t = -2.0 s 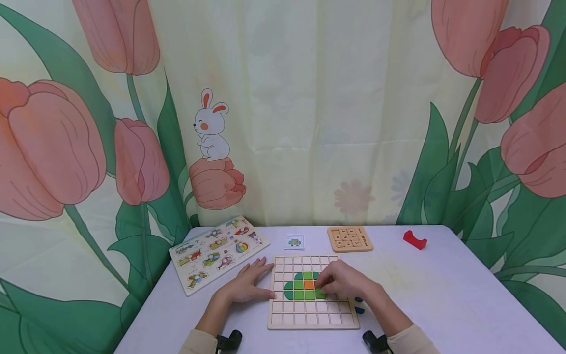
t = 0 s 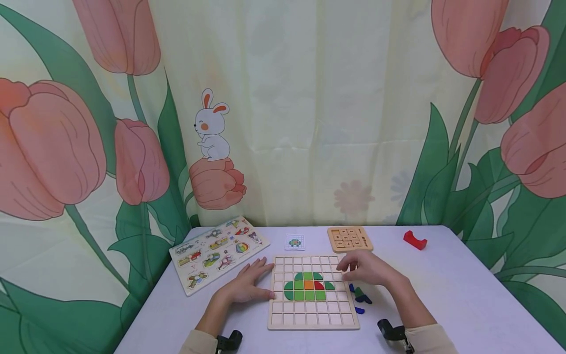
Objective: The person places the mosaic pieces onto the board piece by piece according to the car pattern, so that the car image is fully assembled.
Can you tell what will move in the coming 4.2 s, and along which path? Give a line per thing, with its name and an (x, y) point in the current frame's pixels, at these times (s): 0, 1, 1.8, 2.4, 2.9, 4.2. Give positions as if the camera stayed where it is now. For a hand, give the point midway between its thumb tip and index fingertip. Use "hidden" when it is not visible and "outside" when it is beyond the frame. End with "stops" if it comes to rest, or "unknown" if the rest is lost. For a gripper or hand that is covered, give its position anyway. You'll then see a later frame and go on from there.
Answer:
dark green quarter-circle mosaic piece: (358, 292) (358, 292) (357, 289) (359, 281) (360, 278) (333, 286)
right hand: (342, 277) (360, 292) (361, 290) (362, 284) (361, 283) (335, 287)

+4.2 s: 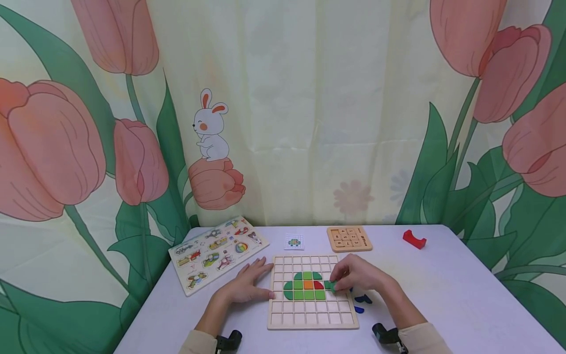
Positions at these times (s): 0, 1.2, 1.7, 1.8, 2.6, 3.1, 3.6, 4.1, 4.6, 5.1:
blue semicircle mosaic piece: (350, 289) (350, 289) (350, 289) (350, 289) (350, 289) (352, 283) (357, 280) stops
right hand: (334, 287) (331, 295) (331, 288) (333, 283) (353, 284) stops

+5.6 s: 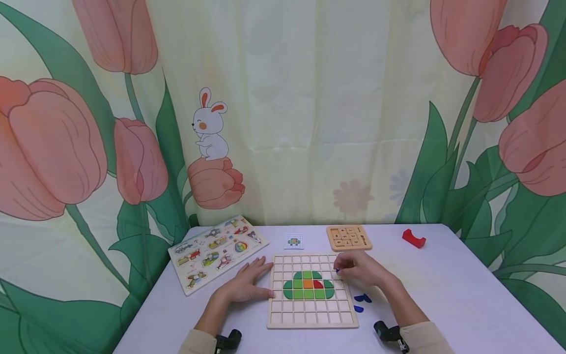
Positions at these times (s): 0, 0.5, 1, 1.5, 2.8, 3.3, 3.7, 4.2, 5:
blue semicircle mosaic piece: (337, 270) (310, 284) (297, 295) (298, 307) stops
right hand: (338, 273) (312, 287) (299, 299) (298, 309) (303, 292) (332, 276) (346, 280) (358, 295) (358, 295)

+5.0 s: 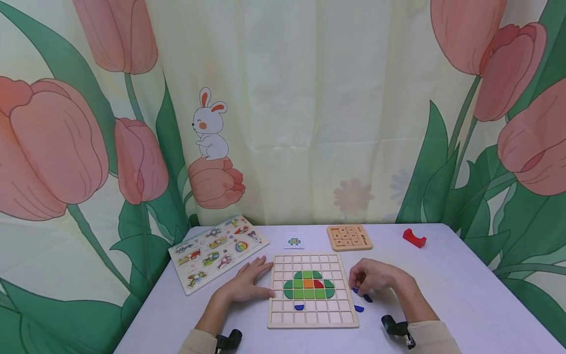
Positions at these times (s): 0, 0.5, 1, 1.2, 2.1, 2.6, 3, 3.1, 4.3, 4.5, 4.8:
blue semicircle mosaic piece: (356, 290) (354, 282) (348, 267) (341, 264) (319, 271) (308, 278) (303, 285) (301, 287) (297, 302) stops
right hand: (358, 294) (356, 287) (348, 272) (341, 269) (319, 273) (308, 283) (304, 290) (302, 293) (298, 306) stops

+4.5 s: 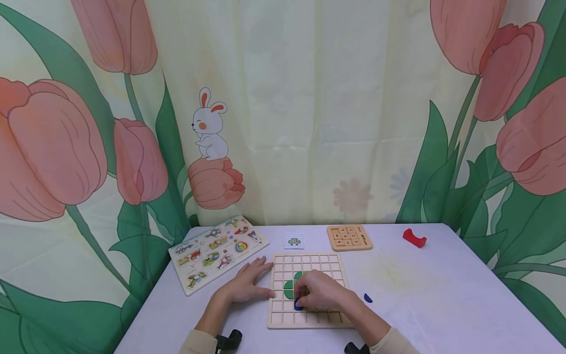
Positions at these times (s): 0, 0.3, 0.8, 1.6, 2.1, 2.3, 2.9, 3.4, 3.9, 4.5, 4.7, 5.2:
blue semicircle mosaic piece: (368, 298) (368, 298) (368, 298) (368, 298) (368, 298) (368, 298) (368, 298) (368, 298) (367, 298) (362, 291) (361, 290) (357, 286)
right hand: (298, 307) (298, 307) (298, 306) (298, 307) (313, 289) (325, 280) (347, 278) (362, 289) (369, 299) (366, 294) (365, 293) (360, 288)

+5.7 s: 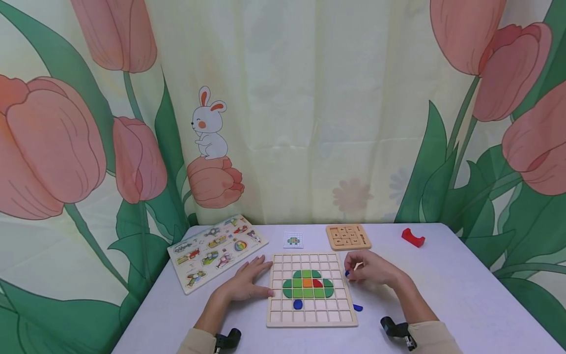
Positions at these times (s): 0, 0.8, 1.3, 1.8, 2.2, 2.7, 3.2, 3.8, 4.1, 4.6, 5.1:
blue semicircle mosaic piece: (348, 273) (327, 278) (321, 288) (318, 296) (318, 301) stops
right hand: (349, 275) (329, 281) (323, 291) (320, 299) (320, 304) (321, 306) (320, 307) (323, 301) (336, 296) (358, 301) (358, 300)

